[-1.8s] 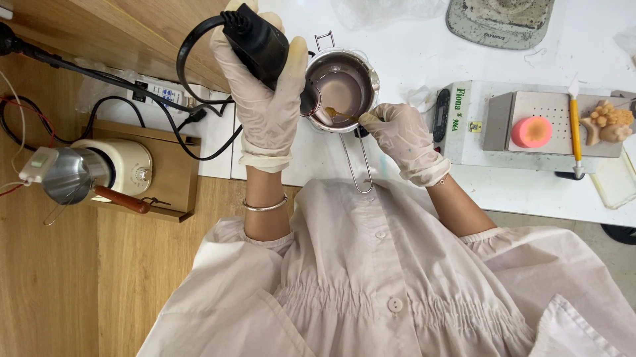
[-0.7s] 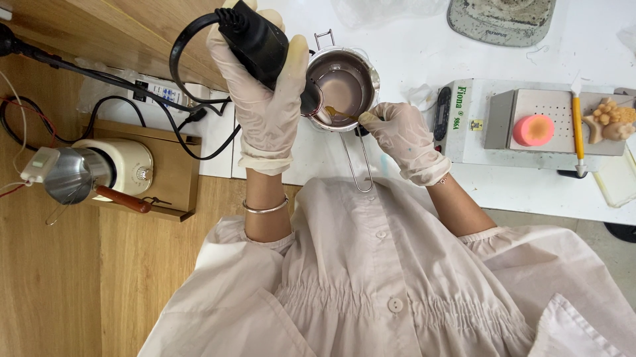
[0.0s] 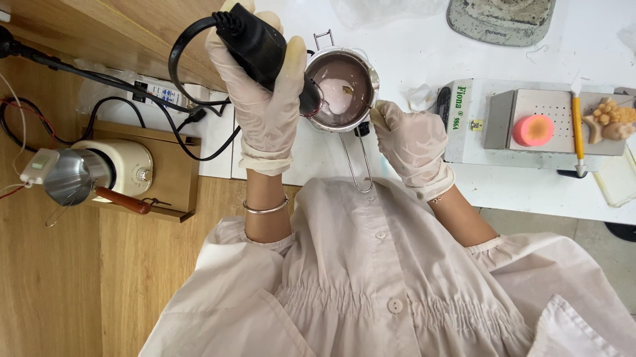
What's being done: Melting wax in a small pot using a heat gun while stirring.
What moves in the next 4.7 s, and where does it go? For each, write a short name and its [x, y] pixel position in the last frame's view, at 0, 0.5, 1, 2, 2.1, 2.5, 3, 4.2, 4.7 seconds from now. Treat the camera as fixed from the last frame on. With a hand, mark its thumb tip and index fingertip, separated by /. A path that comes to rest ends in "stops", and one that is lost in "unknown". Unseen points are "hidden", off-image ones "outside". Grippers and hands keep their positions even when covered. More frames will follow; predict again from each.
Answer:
black heat gun with red nozzle: [268, 60] [259, 65] [261, 66] [263, 67] [264, 68] [258, 68] [203, 105] [198, 205] [184, 215]
small gold stirring spoon: [369, 103] [354, 115] [354, 113] [354, 115] [356, 113] [356, 113] [378, 105] [322, 108] [307, 111]
left hand: [300, 49]/[250, 23] [282, 48]/[212, 28] [286, 50]/[216, 30] [291, 51]/[221, 29] [292, 52]/[221, 28] [286, 52]/[216, 34] [228, 84]/[137, 78] [245, 171]/[213, 144] [258, 190]/[223, 179]
right hand: [372, 114]/[374, 117] [365, 131]/[368, 128] [366, 130]/[369, 129] [364, 134]/[368, 133] [365, 130]/[369, 131] [367, 127]/[369, 125] [387, 118]/[385, 115] [335, 125]/[318, 108] [325, 118]/[299, 110]

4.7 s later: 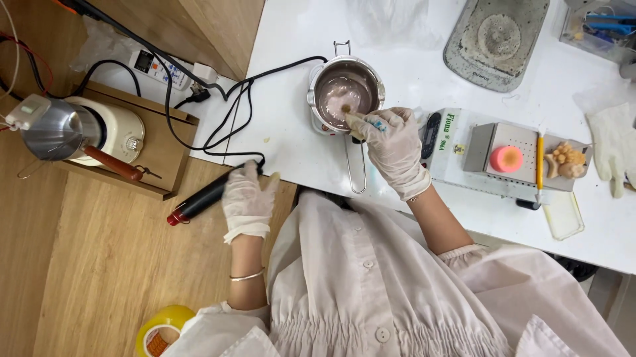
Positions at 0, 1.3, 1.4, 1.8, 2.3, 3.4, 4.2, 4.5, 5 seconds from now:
small gold stirring spoon: [355, 117] [348, 116] [345, 121] [347, 114] [342, 116] [359, 104] [352, 111] stops
left hand: [277, 183]/[242, 166] [362, 157]/[363, 160] [361, 154]/[362, 160] [361, 154]/[363, 157] [359, 154]/[359, 162] [361, 147]/[372, 158] [361, 153]/[365, 151] stops
right hand: [369, 126]/[349, 115] [361, 134]/[344, 117] [360, 140]/[340, 123] [354, 132]/[344, 119] [353, 132]/[347, 120] [385, 117]/[380, 107] [359, 126]/[344, 110] [358, 127]/[344, 113] [359, 129]/[346, 117]

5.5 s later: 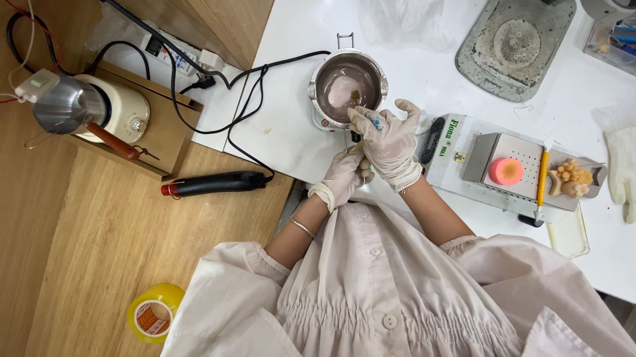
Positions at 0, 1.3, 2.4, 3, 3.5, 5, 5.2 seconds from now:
right hand: [362, 124]/[351, 112] [358, 126]/[349, 108] [360, 111]/[387, 94] [364, 122]/[351, 105] [354, 128]/[345, 115] [359, 129]/[350, 117] [362, 133]/[349, 116]

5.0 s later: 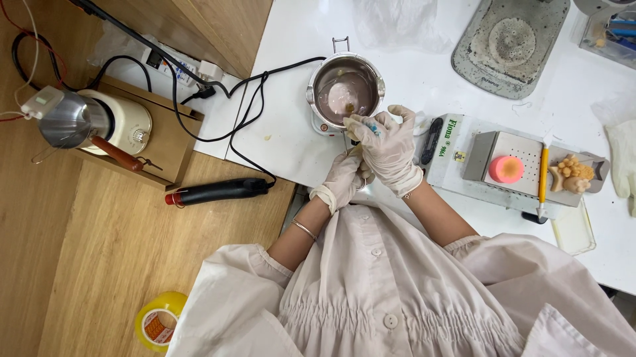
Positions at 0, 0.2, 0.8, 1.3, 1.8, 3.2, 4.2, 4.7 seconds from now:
right hand: [356, 131]/[346, 120] [360, 135]/[345, 118] [362, 130]/[351, 116] [357, 132]/[346, 119] [358, 122]/[343, 107] [356, 123]/[348, 110] [351, 123]/[348, 114] [358, 117]/[350, 109]

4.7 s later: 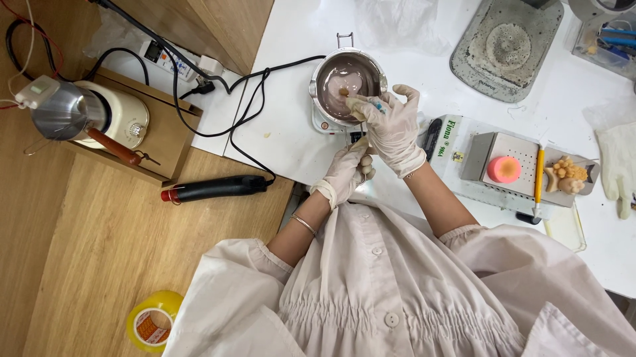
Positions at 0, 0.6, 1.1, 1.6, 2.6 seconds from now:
right hand: [359, 111]/[351, 102] [364, 102]/[361, 101] [375, 95]/[364, 95] [387, 86]/[392, 76] [367, 112]/[374, 87]

